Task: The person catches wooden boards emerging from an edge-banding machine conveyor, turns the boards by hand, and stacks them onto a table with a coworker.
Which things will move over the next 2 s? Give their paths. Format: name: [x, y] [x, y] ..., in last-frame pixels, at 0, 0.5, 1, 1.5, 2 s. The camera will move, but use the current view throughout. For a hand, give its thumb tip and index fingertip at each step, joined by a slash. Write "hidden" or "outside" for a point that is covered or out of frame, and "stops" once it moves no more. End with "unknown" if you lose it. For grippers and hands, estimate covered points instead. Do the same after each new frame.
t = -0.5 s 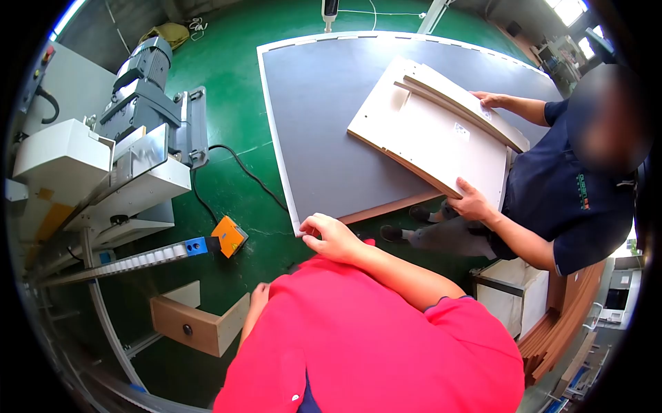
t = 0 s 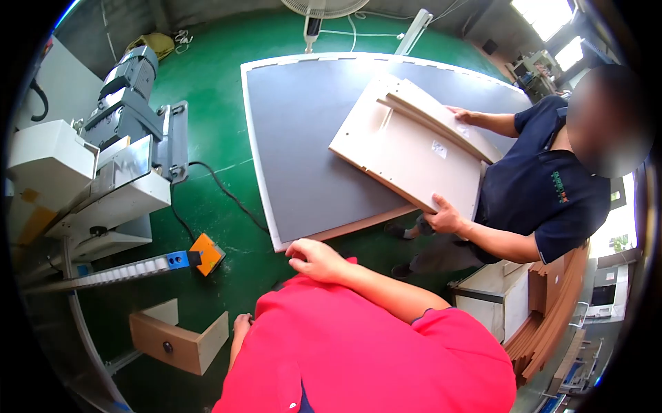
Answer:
left hand: [250, 318]/[250, 320] [261, 291]/[264, 295] [259, 285]/[262, 289] [276, 335]/[283, 336] [308, 342]/[314, 340]
right hand: [294, 262]/[292, 254] [293, 286]/[292, 279] [272, 292]/[270, 284] [250, 306]/[246, 302] [190, 291]/[182, 293]

